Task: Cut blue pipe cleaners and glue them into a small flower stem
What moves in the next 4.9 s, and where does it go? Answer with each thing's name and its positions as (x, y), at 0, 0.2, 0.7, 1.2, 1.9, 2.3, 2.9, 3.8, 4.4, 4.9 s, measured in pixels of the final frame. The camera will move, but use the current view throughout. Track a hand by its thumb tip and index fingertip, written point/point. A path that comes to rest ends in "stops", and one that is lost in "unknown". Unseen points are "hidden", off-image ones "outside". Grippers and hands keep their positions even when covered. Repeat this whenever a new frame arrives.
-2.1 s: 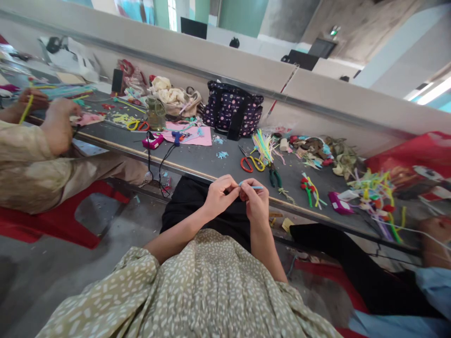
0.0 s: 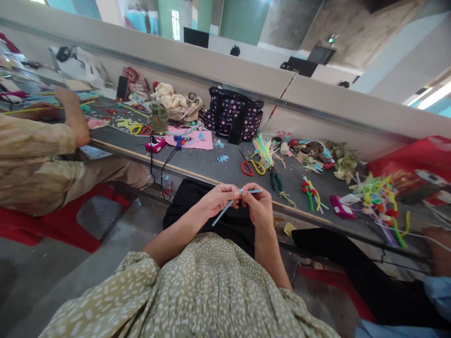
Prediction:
light blue pipe cleaner piece: (236, 196) (236, 194) (241, 187) (243, 187) (236, 189) (235, 192) (235, 197) (237, 182) (238, 184) (238, 186)
left hand: (240, 194)/(236, 197) (240, 192)/(236, 196) (240, 188)/(236, 193) (242, 190)/(237, 195) (241, 187)/(237, 193) (238, 186)/(238, 192) (238, 189)/(239, 193) (237, 185)/(235, 186) (236, 187)/(234, 190) (236, 187)/(233, 190)

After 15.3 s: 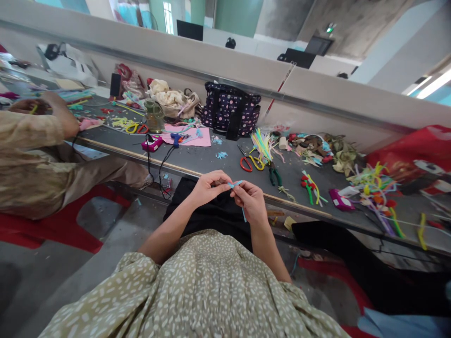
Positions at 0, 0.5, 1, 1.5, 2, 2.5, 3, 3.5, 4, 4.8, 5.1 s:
left hand: (232, 187)/(231, 186) (230, 181)/(227, 185) (231, 187)/(234, 184) (230, 186)/(232, 185) (231, 186)/(231, 187) (229, 183)/(223, 191) (225, 174)/(230, 184) (230, 180)/(227, 181) (230, 180)/(229, 182) (234, 184)/(231, 184) (235, 185)/(231, 185)

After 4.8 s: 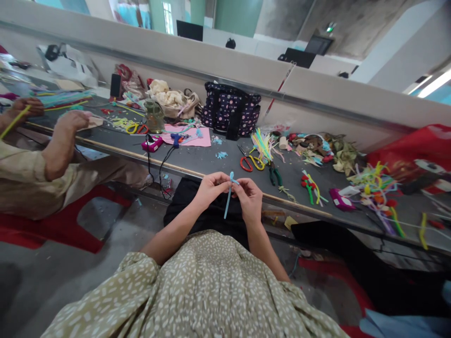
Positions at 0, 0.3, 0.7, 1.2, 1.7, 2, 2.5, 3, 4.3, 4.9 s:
left hand: (234, 184)/(231, 184) (236, 186)/(231, 185) (232, 179)/(231, 182) (232, 182)/(232, 184) (232, 182)/(227, 187) (230, 182)/(224, 189) (231, 185)/(230, 186) (232, 188)/(232, 189) (235, 193)/(237, 190) (234, 187)/(236, 187)

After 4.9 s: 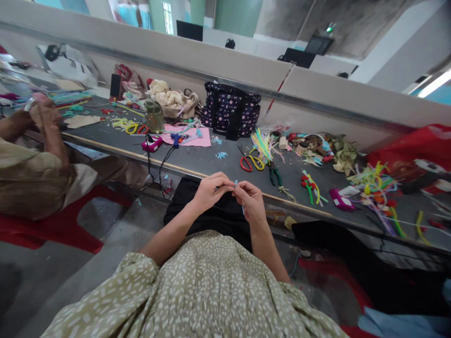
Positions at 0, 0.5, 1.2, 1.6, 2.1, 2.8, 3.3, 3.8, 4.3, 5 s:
left hand: (234, 187)/(236, 187) (233, 185)/(230, 190) (233, 183)/(225, 190) (233, 182)/(225, 191) (230, 180)/(230, 185) (233, 188)/(235, 186) (233, 189)/(232, 190) (234, 185)/(228, 192) stops

